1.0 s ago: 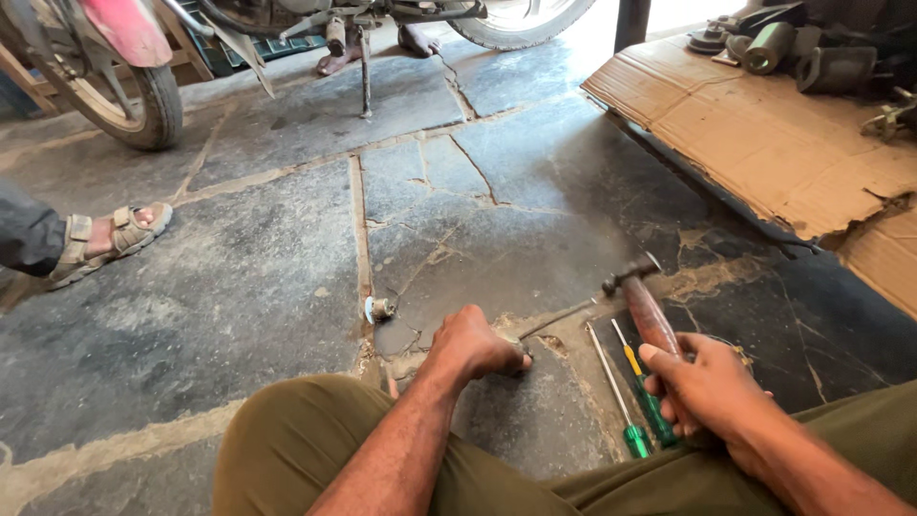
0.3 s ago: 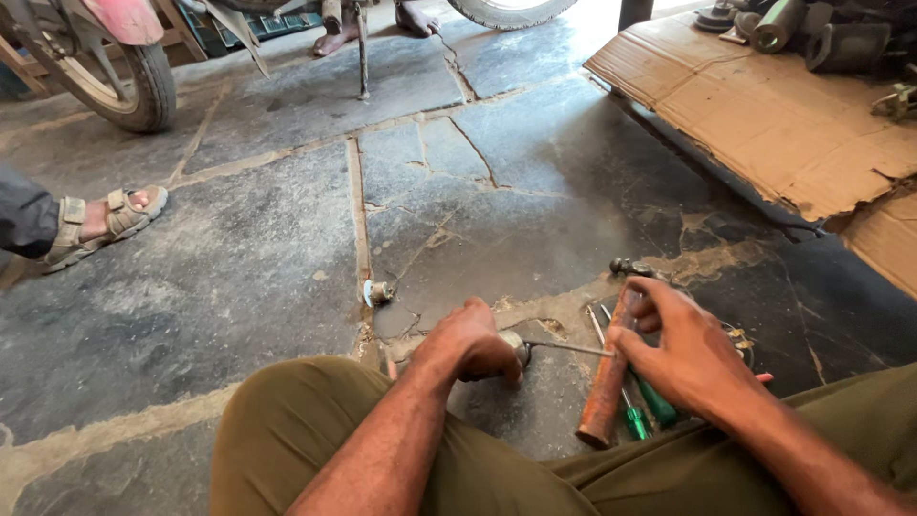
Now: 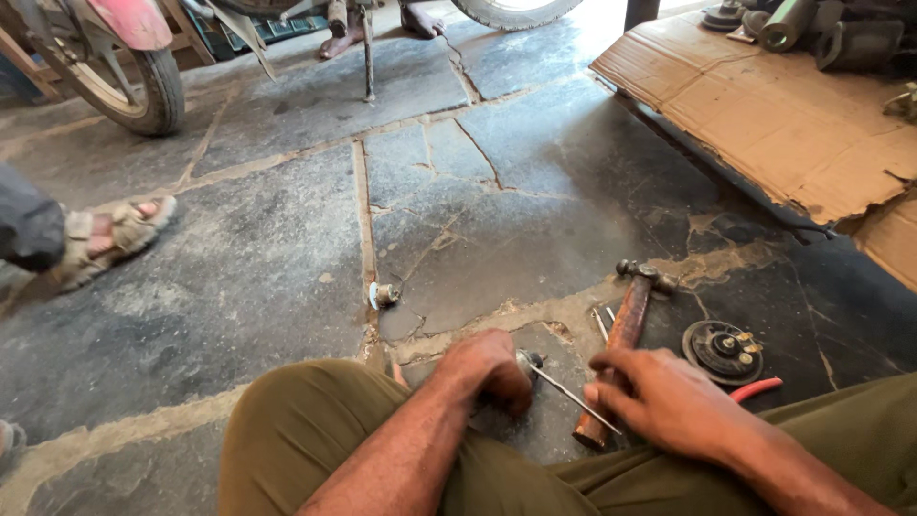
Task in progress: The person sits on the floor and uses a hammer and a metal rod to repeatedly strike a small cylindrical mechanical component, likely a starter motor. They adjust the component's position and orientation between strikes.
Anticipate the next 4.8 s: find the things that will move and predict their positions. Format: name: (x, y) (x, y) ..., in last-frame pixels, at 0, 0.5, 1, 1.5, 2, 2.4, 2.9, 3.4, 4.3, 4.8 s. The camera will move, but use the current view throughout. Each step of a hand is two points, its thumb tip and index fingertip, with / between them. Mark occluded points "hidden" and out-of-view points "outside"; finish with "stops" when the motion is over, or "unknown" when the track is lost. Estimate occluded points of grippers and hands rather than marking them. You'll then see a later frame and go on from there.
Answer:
wooden-handled ball-peen hammer: (622, 341) (622, 341) (622, 341) (622, 341) (622, 341) (622, 341) (622, 341) (630, 344) (647, 277) (612, 286)
small cylindrical starter motor: (521, 373) (540, 341) (558, 323) (564, 313) (565, 316) (562, 320) (526, 300) (525, 306) (503, 369) (525, 354)
thin metal rod: (573, 397) (581, 341) (578, 335) (577, 325) (575, 326) (578, 328) (579, 311) (580, 288) (523, 297) (520, 284)
left hand: (519, 404)/(490, 370) (567, 363)/(549, 356) (590, 352)/(573, 343) (585, 336)/(558, 314) (583, 338)/(544, 303) (583, 350)/(570, 339) (559, 324)/(531, 309) (567, 329)/(528, 293) (549, 344)/(510, 358) (553, 332)/(536, 346)
right hand: (590, 388)/(595, 361) (605, 362)/(614, 359) (594, 350)/(617, 367) (591, 337)/(618, 371) (589, 340)/(618, 376) (594, 341)/(619, 368) (627, 323)/(657, 308) (580, 390)/(639, 325) (628, 317)/(619, 299) (604, 336)/(620, 276)

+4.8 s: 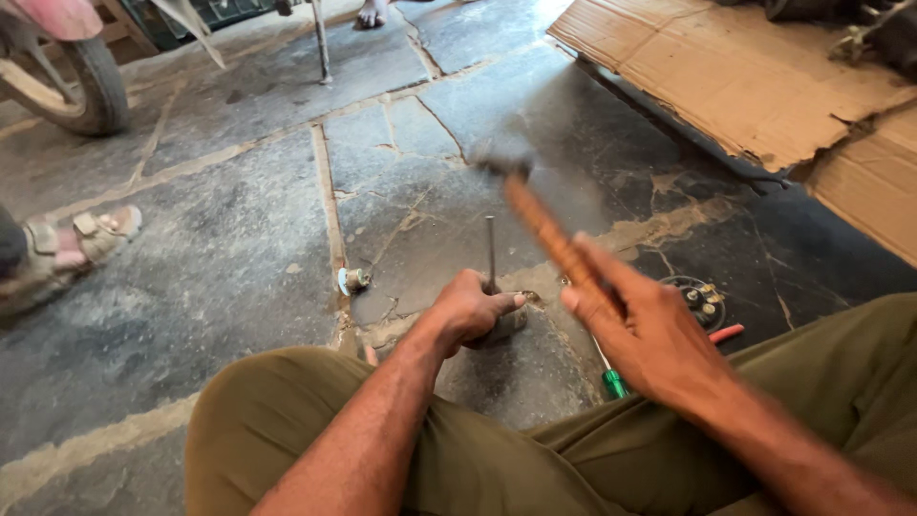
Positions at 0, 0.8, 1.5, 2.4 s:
wooden-handled ball-peen hammer: (552, 236) (564, 258) (616, 181) (602, 220)
thin metal rod: (490, 254) (490, 258) (504, 266) (508, 272)
left hand: (524, 299)/(508, 314) (524, 308)/(497, 319) (526, 315)/(496, 315) (528, 322)/(502, 318)
right hand: (568, 297)/(584, 238) (593, 308)/(611, 244) (632, 284)/(661, 200) (638, 317)/(661, 240)

